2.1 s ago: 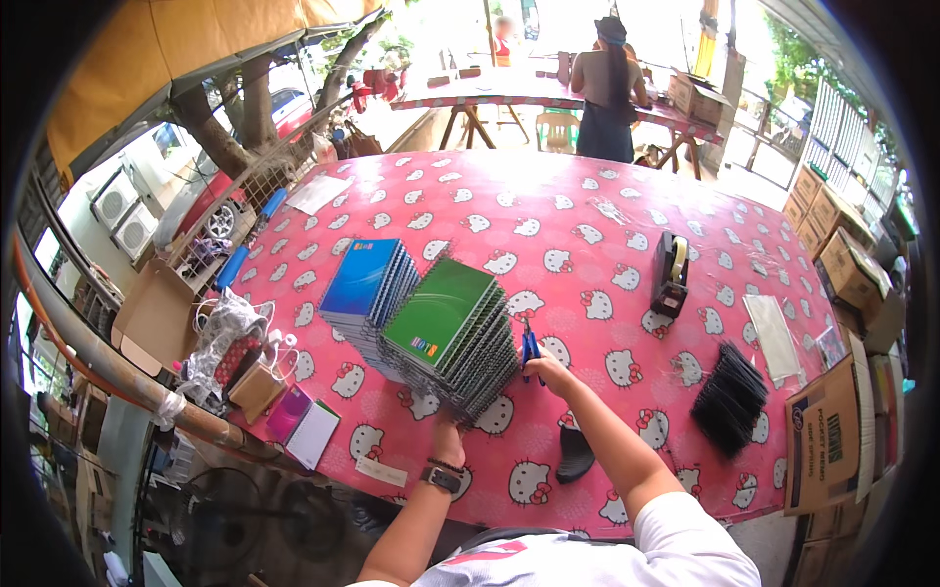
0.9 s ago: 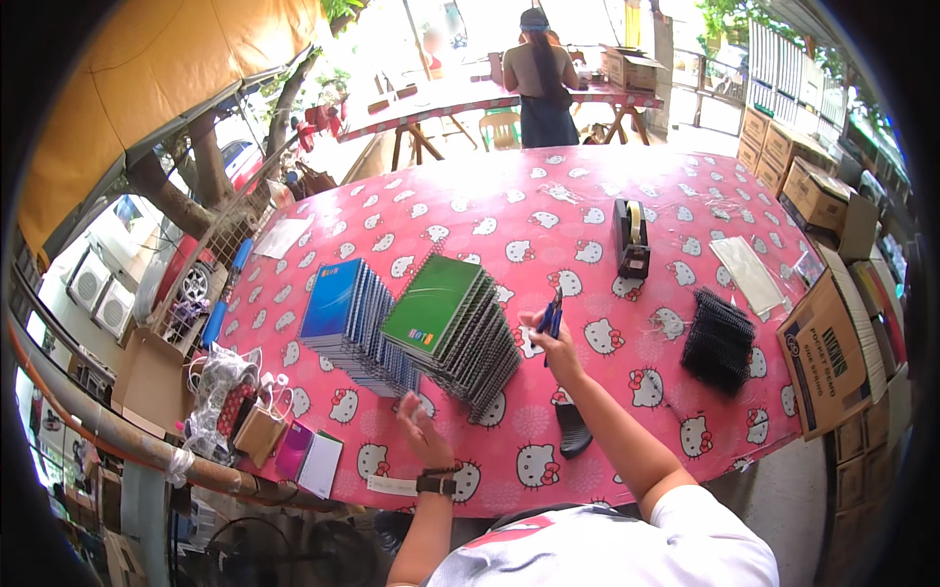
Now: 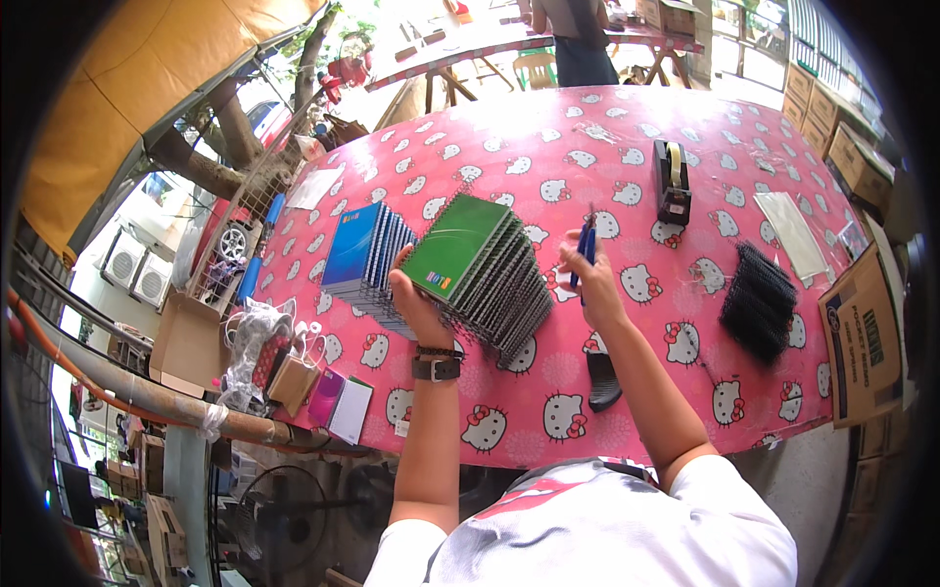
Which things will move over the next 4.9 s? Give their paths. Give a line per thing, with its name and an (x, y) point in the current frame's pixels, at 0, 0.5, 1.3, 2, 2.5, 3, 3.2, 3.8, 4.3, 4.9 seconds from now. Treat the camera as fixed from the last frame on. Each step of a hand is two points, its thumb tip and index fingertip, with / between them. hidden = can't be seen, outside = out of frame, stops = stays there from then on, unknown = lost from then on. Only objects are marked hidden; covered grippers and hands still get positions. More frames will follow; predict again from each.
blue-handled cutting pliers: (586, 242) (497, 314) (501, 320) (510, 316) (513, 321) (520, 325) (525, 323) (514, 332) (514, 335) (523, 337)
bunch of black spiral wire offcuts: hidden hidden hidden (453, 330) (450, 335) (445, 334) (453, 333) (470, 334) (471, 331) (476, 329)
left hand: (381, 277)/(408, 250) (457, 320)/(441, 308) (459, 322)/(444, 313) (464, 325)/(448, 321) (466, 331)/(448, 327) (452, 333)/(436, 329) (425, 334)/(432, 324) (462, 326)/(467, 328) (457, 327)/(470, 331) (450, 322)/(469, 313)
right hand: (563, 244)/(569, 238) (516, 330)/(517, 292) (516, 341)/(523, 312) (526, 342)/(531, 312) (527, 344)/(532, 317) (532, 342)/(536, 316) (535, 340)/(537, 311) (526, 352)/(530, 326) (528, 351)/(530, 326) (539, 353)/(538, 331)

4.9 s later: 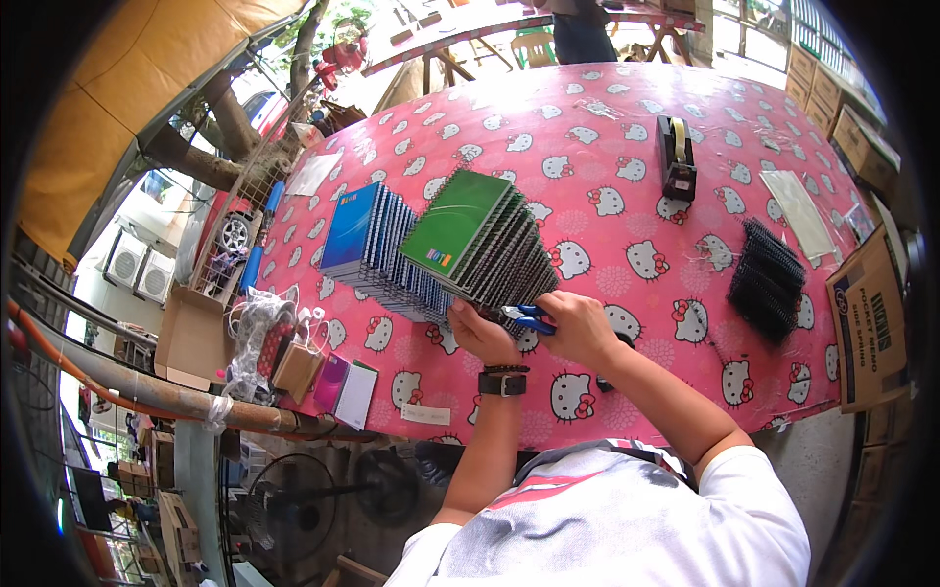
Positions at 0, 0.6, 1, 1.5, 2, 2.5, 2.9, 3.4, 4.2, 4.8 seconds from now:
blue-handled cutting pliers: (526, 316) (524, 316) (528, 316) (529, 318) (553, 328) (532, 325) stops
bunch of black spiral wire offcuts: (477, 308) (474, 309) (472, 312) (472, 309) (446, 334) (477, 340) (490, 329) (490, 331) (484, 336) (477, 338)
left hand: (451, 302)/(470, 292) (441, 305)/(476, 310) (436, 306)/(472, 309) (437, 304)/(474, 297) (417, 328)/(443, 332) (498, 328)/(483, 324) stops
right hand: (543, 331)/(541, 309) (539, 337)/(541, 307) (545, 333)/(543, 303) (546, 332)/(547, 308) (559, 345)/(563, 322) (546, 341)/(545, 311) stops

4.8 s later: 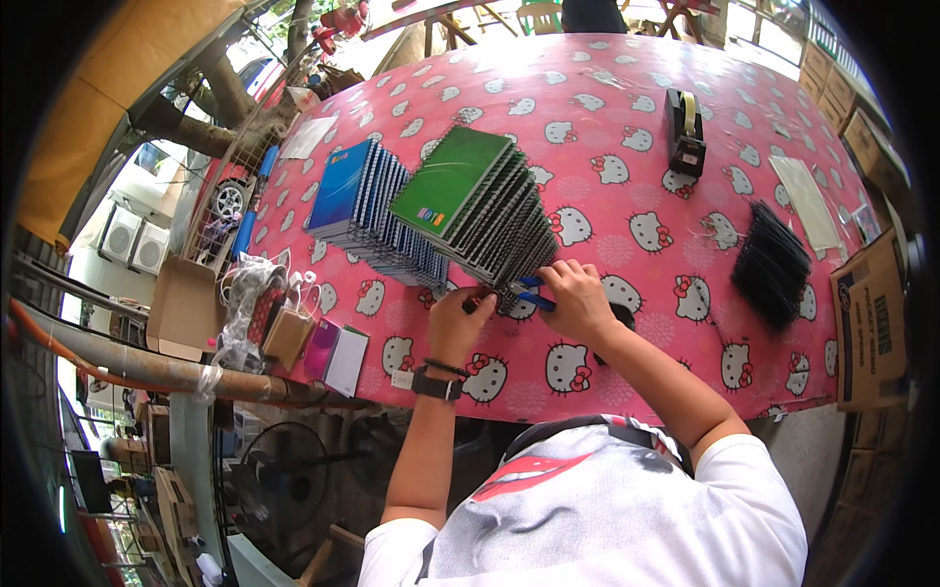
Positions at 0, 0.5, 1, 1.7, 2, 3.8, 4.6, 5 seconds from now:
blue-handled cutting pliers: (530, 291) (528, 295) (561, 308) (565, 333) (581, 328) (549, 346) stops
left hand: (491, 297)/(482, 293) (485, 297)/(476, 295) (523, 373)/(518, 362) (546, 362)/(540, 347) (459, 363)/(458, 365) (414, 432)/(411, 431) (469, 475)/(472, 471) (437, 424)/(437, 420)
right hand: (547, 308)/(542, 275) (544, 306)/(543, 285) (567, 323)/(568, 301) (564, 345)/(564, 321) (572, 340)/(571, 321) (560, 361)/(558, 335) stops

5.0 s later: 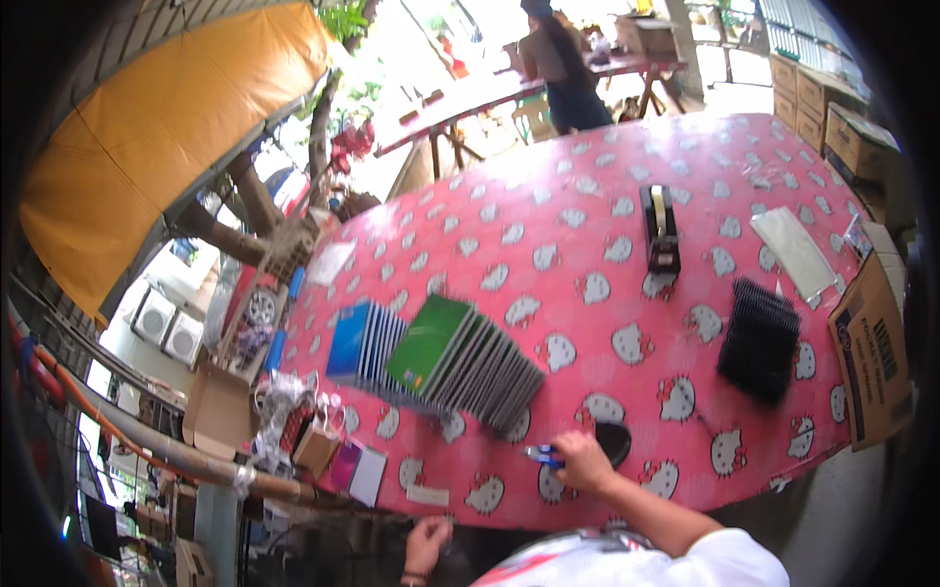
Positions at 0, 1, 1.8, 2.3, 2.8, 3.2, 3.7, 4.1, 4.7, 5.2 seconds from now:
blue-handled cutting pliers: (545, 455) (516, 423) (526, 421) (530, 423) (535, 423) (538, 422) stops
bunch of black spiral wire offcuts: hidden (477, 431) (484, 434) (486, 433) (487, 432) (491, 431) (495, 433) stops
left hand: (450, 527)/(451, 524) (490, 426)/(483, 422) (499, 429)/(493, 424) (499, 428)/(493, 425) (502, 428)/(500, 426) (507, 429)/(504, 427) (510, 430)/(502, 428) stops
right hand: (558, 468)/(555, 447) (531, 435)/(528, 408) (542, 431)/(538, 411) (544, 431)/(544, 414) (548, 435)/(546, 417) (551, 431)/(548, 412) (550, 431)/(549, 415) (554, 429)/(553, 413) stops

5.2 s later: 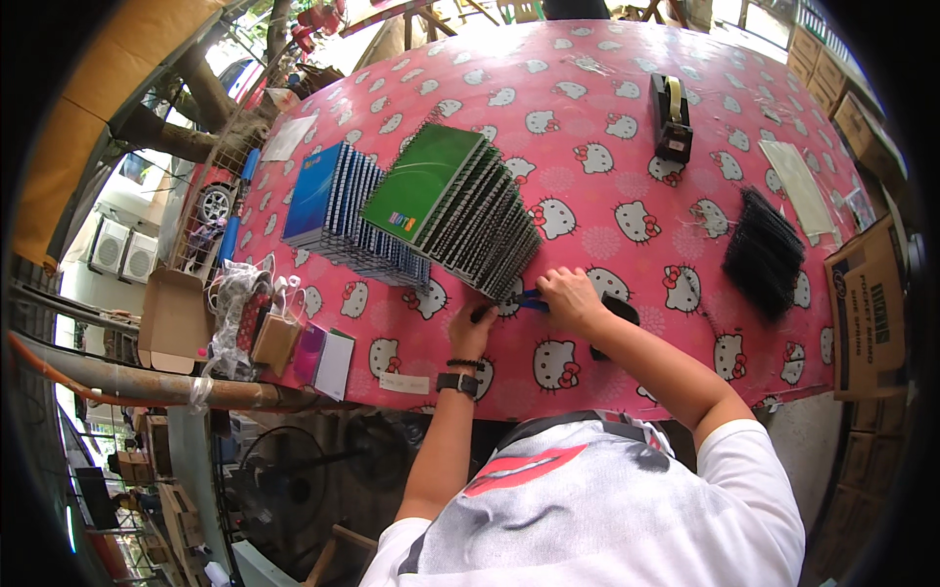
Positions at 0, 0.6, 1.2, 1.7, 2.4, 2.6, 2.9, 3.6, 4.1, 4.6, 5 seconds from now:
blue-handled cutting pliers: (530, 299) (529, 299) (527, 298) (525, 296) (586, 281) (618, 261) (540, 259) (474, 278) (468, 282) (475, 286) (481, 288)
bunch of black spiral wire offcuts: (479, 313) (479, 310) (499, 300) (496, 300) (355, 430) hidden hidden hidden hidden hidden hidden
left hand: (496, 308)/(487, 306) (490, 305)/(485, 302) (505, 303)/(490, 296) (500, 302)/(489, 300) (366, 420)/(343, 432) (316, 380)/(293, 379) (406, 188)/(369, 147) (471, 206)/(426, 133) (464, 208)/(422, 135) stops
right hand: (550, 310)/(546, 293) (549, 305)/(545, 294) (548, 304)/(544, 290) (544, 303)/(541, 286) (583, 296)/(588, 281) (608, 260)/(601, 251) (545, 284)/(538, 245) (478, 298)/(460, 269) (478, 303)/(464, 266) (485, 305)/(471, 260) (483, 301)/(473, 286)

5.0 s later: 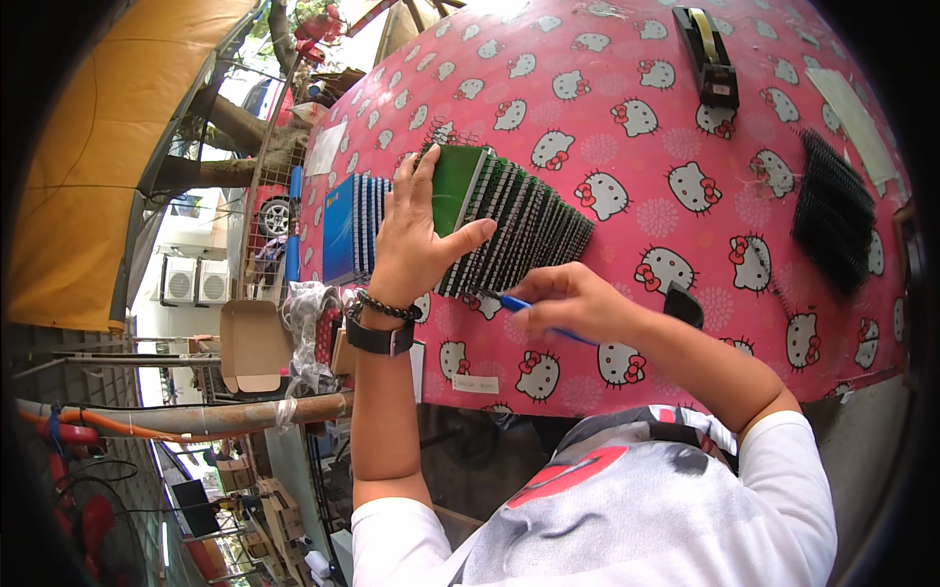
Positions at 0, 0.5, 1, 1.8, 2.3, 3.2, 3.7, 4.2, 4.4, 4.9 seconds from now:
blue-handled cutting pliers: (521, 305) (528, 304) (533, 303) (537, 306) (542, 296) (546, 299) (553, 299) (558, 299) (565, 307) (559, 302)
right hand: (524, 321)/(513, 303) (536, 318)/(514, 276) (536, 321)/(524, 282) (540, 321)/(525, 287) (548, 318)/(533, 281) (550, 310)/(539, 294) (555, 314)/(542, 287) (560, 313)/(546, 282) (556, 311)/(549, 308) (565, 316)/(546, 281)

